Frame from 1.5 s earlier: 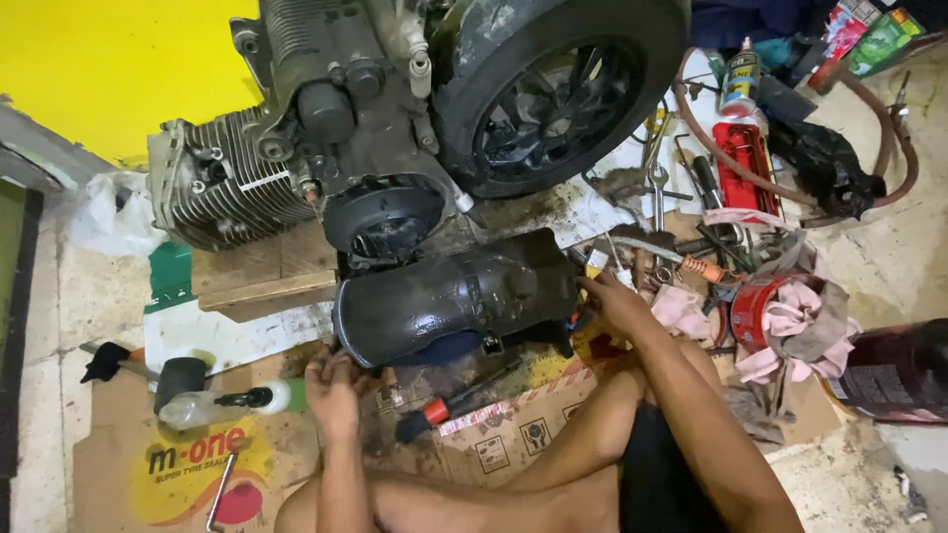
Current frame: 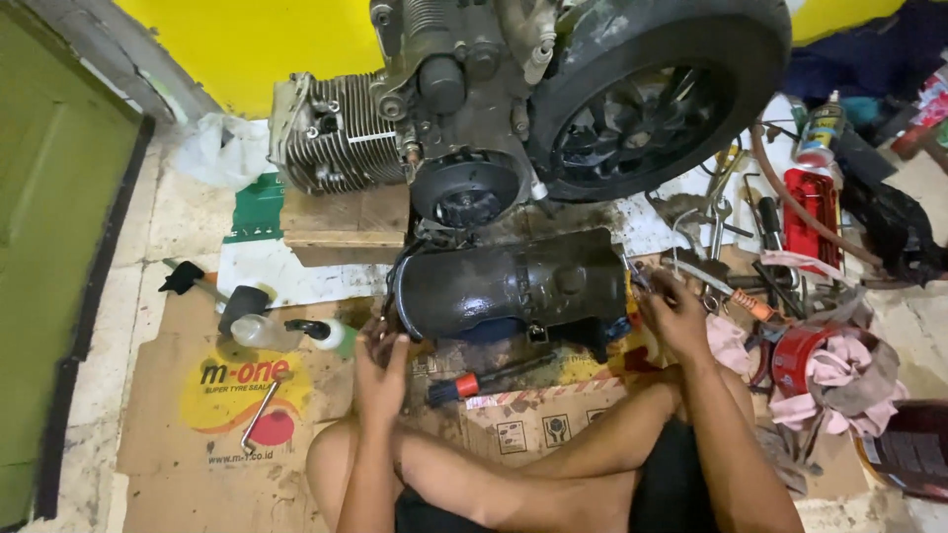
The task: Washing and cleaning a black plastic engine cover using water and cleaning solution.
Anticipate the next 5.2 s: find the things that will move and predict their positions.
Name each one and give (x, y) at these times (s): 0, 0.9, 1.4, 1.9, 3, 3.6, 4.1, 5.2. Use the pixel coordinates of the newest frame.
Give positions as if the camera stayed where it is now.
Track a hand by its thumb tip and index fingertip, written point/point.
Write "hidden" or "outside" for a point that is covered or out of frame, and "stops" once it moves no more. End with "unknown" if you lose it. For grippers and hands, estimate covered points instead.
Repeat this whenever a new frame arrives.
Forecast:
black plastic engine cover: (511, 286) (511, 286) (511, 286) (511, 286) (511, 286) (511, 286) (517, 283) (522, 268)
clear plastic bottle with blue cap: hidden hidden hidden outside (569, 349) (601, 322) (632, 311) (634, 294)
right hand: (649, 299)/(652, 278) (657, 301)/(657, 288) (653, 300)/(657, 290) (580, 356)/(571, 345) (613, 334)/(542, 330) (643, 320)/(599, 339) (657, 298)/(627, 322) (598, 284)/(653, 278)

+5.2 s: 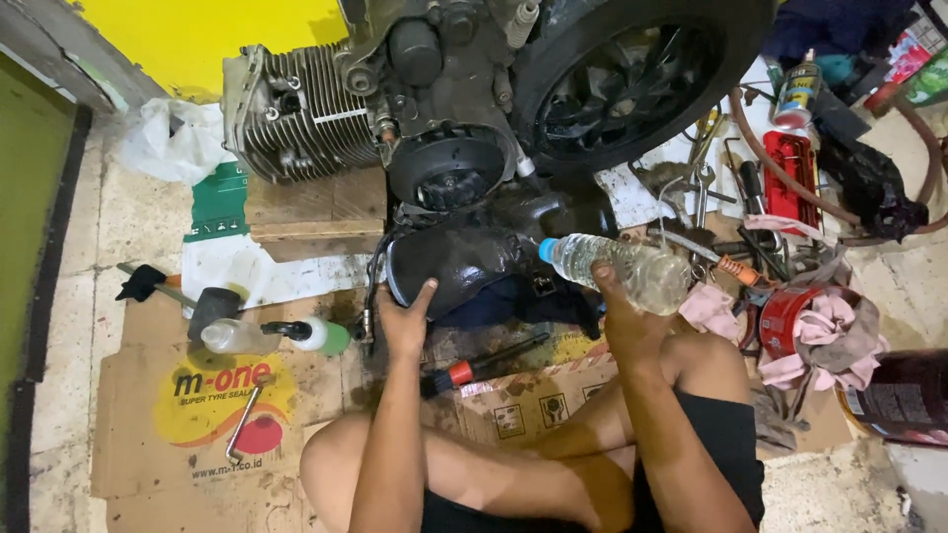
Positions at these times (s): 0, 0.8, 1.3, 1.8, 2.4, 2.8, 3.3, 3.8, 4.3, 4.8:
black plastic engine cover: (501, 249) (489, 248) (492, 244) (515, 251) (512, 232) (484, 237) (491, 248) (497, 237) (505, 233) (510, 227)
clear plastic bottle with blue cap: (618, 269) (555, 288) (608, 265) (670, 211) (624, 228) (627, 222) (612, 238) (545, 256) (535, 264) (526, 265)
left hand: (434, 279)/(407, 280) (407, 270)/(381, 262) (408, 296)/(361, 273) (408, 315)/(377, 270) (477, 260)/(454, 235) (486, 324)/(465, 303) (414, 277)/(371, 265) (426, 259)/(393, 255) (404, 239)/(397, 249) (404, 243)/(405, 248)
right hand: (581, 262)/(636, 252) (539, 291)/(552, 263) (618, 252)/(619, 267) (698, 183)/(661, 222) (597, 219)/(627, 215) (598, 222)/(636, 214) (573, 243)/(610, 224) (503, 267)/(527, 241) (485, 281)/(517, 237) (475, 278)/(504, 245)

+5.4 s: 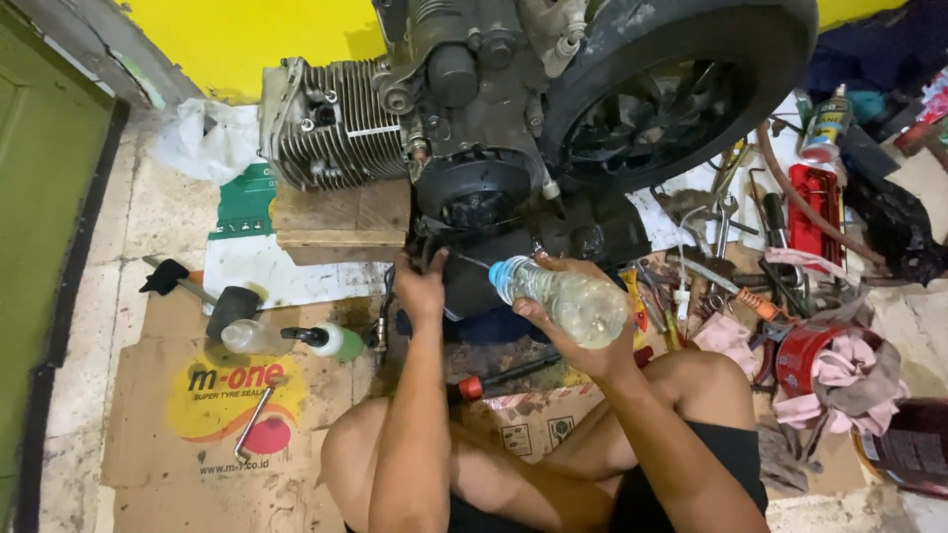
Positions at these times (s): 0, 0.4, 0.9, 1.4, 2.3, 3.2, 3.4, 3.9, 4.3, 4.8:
clear plastic bottle with blue cap: (563, 296) (568, 291) (586, 288) (604, 269) (512, 357) (518, 349) (511, 347) (520, 345) stops
left hand: (443, 251)/(417, 253) (444, 262)/(420, 253) (457, 280)/(411, 267) (453, 269)/(403, 266) (461, 275)/(406, 260) (532, 365)/(534, 319) (532, 365)/(541, 324) (538, 360)/(549, 323) (536, 353)/(542, 322) (532, 362)/(540, 317)
right hand: (522, 307)/(547, 267) (522, 302)/(544, 281) (549, 290)/(570, 307) (595, 254)/(605, 273) (548, 333)/(510, 352) (548, 343)/(512, 361) (549, 343)/(516, 366) (556, 371)/(555, 346) (536, 362)/(541, 321) (625, 312)/(629, 296)

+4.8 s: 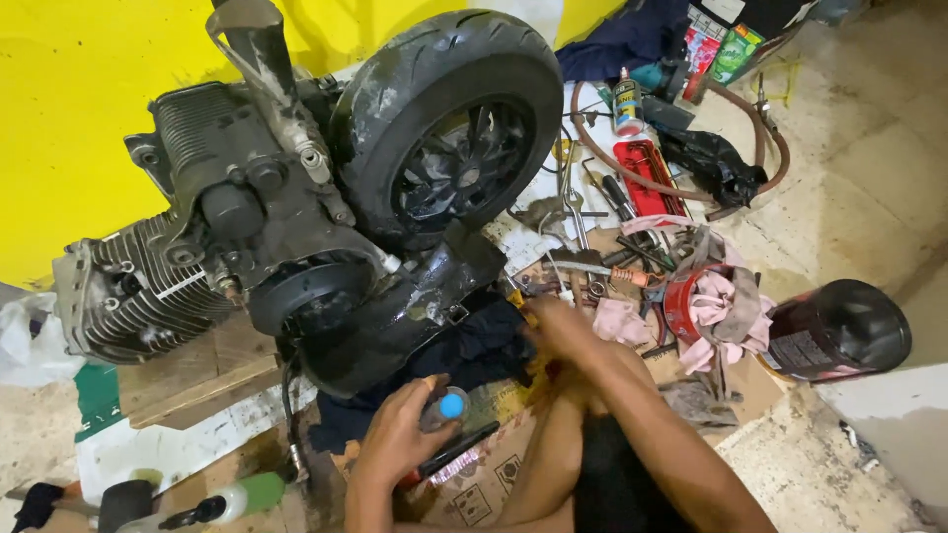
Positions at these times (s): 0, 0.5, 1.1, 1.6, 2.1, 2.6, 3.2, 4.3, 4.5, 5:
yellow-handled paintbrush: (517, 299) (517, 299) (557, 264) stops
thin pick tool with wooden handle: hidden hidden hidden hidden hidden hidden hidden (600, 295) (562, 337) (515, 383)
left hand: (453, 429)/(444, 381) (457, 438)/(446, 381) (453, 443)/(439, 381) (448, 445)/(432, 384) (446, 438)/(426, 384) (445, 448)/(422, 391) (433, 450)/(412, 394) (435, 405)/(420, 371) (434, 393)/(422, 367) (448, 400)/(425, 369)
right hand: (530, 335)/(529, 319) (529, 324)/(539, 323) (559, 287)/(570, 284) (551, 312)/(555, 317) (554, 300)/(560, 306) (619, 309)/(620, 291) (609, 330)/(611, 311) (571, 298)/(569, 296) (520, 353)/(522, 344) (472, 398)/(481, 386)

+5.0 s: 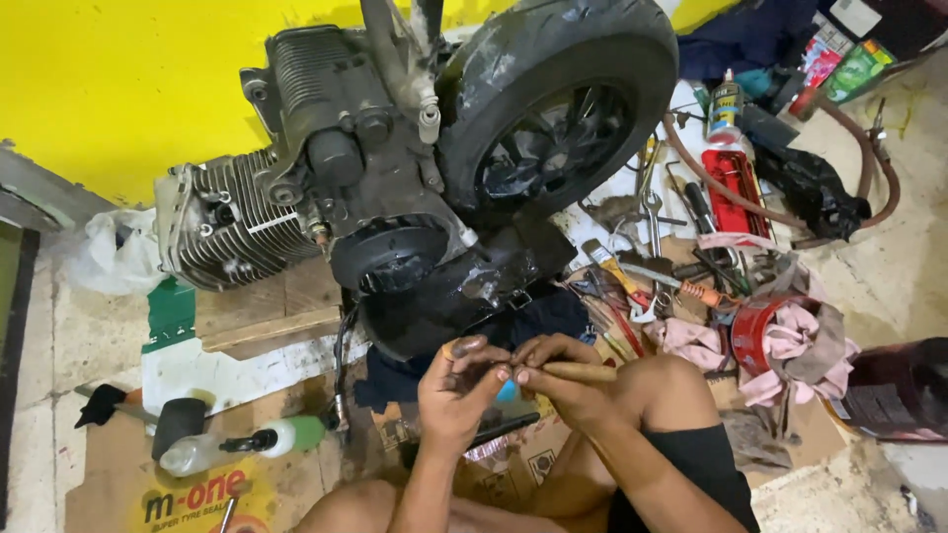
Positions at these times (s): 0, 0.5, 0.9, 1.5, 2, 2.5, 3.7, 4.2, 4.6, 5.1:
thin pick tool with wooden handle: (570, 372) (533, 375) (548, 367) (530, 391) (526, 394) (527, 385) (520, 383) (513, 385) (527, 363) (719, 302)
dirty grey rag: (758, 438) (758, 438) (758, 438) (758, 438) (758, 438) (758, 438) (758, 438) (758, 438) (758, 438) (737, 433)
left hand: (500, 375)/(483, 341) (469, 358)/(444, 320) (454, 353)/(435, 322) (489, 368)/(463, 333) (485, 368)/(459, 329) (479, 363)/(457, 334) (472, 360)/(458, 334) (475, 360)/(455, 328) (503, 372)/(482, 337) (468, 374)/(444, 339)
right hand: (524, 378)/(535, 368) (533, 385)/(529, 368) (566, 380)/(555, 362) (551, 395)/(531, 381) (546, 398)/(528, 380) (532, 400)/(513, 377) (521, 407)/(517, 378) (531, 394)/(508, 377) (521, 381)/(528, 375) (716, 322)/(716, 300)

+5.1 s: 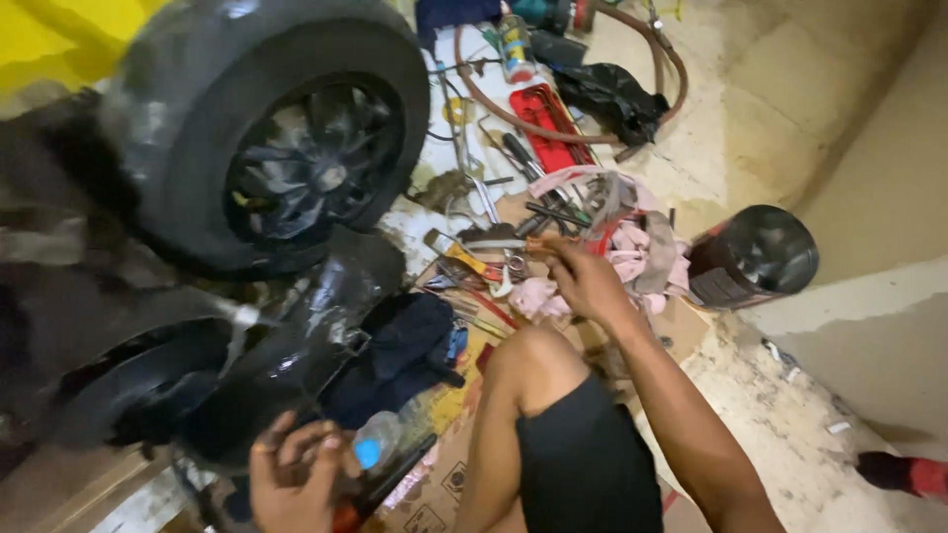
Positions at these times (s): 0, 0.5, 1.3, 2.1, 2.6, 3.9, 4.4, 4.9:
dirty grey rag: (613, 355) (608, 349) (370, 356) (396, 341) (562, 231) stops
left hand: (329, 446)/(287, 421) (304, 436)/(288, 422) (385, 403)/(355, 374) (402, 405)/(377, 383) (358, 410)/(331, 386) unknown
right hand: (552, 270)/(546, 246) (603, 369)/(587, 348) (401, 358)/(384, 355) (408, 343)/(402, 341) (537, 277)/(554, 212) (427, 360)/(428, 334) (451, 363)/(454, 341) (410, 372)/(416, 351)

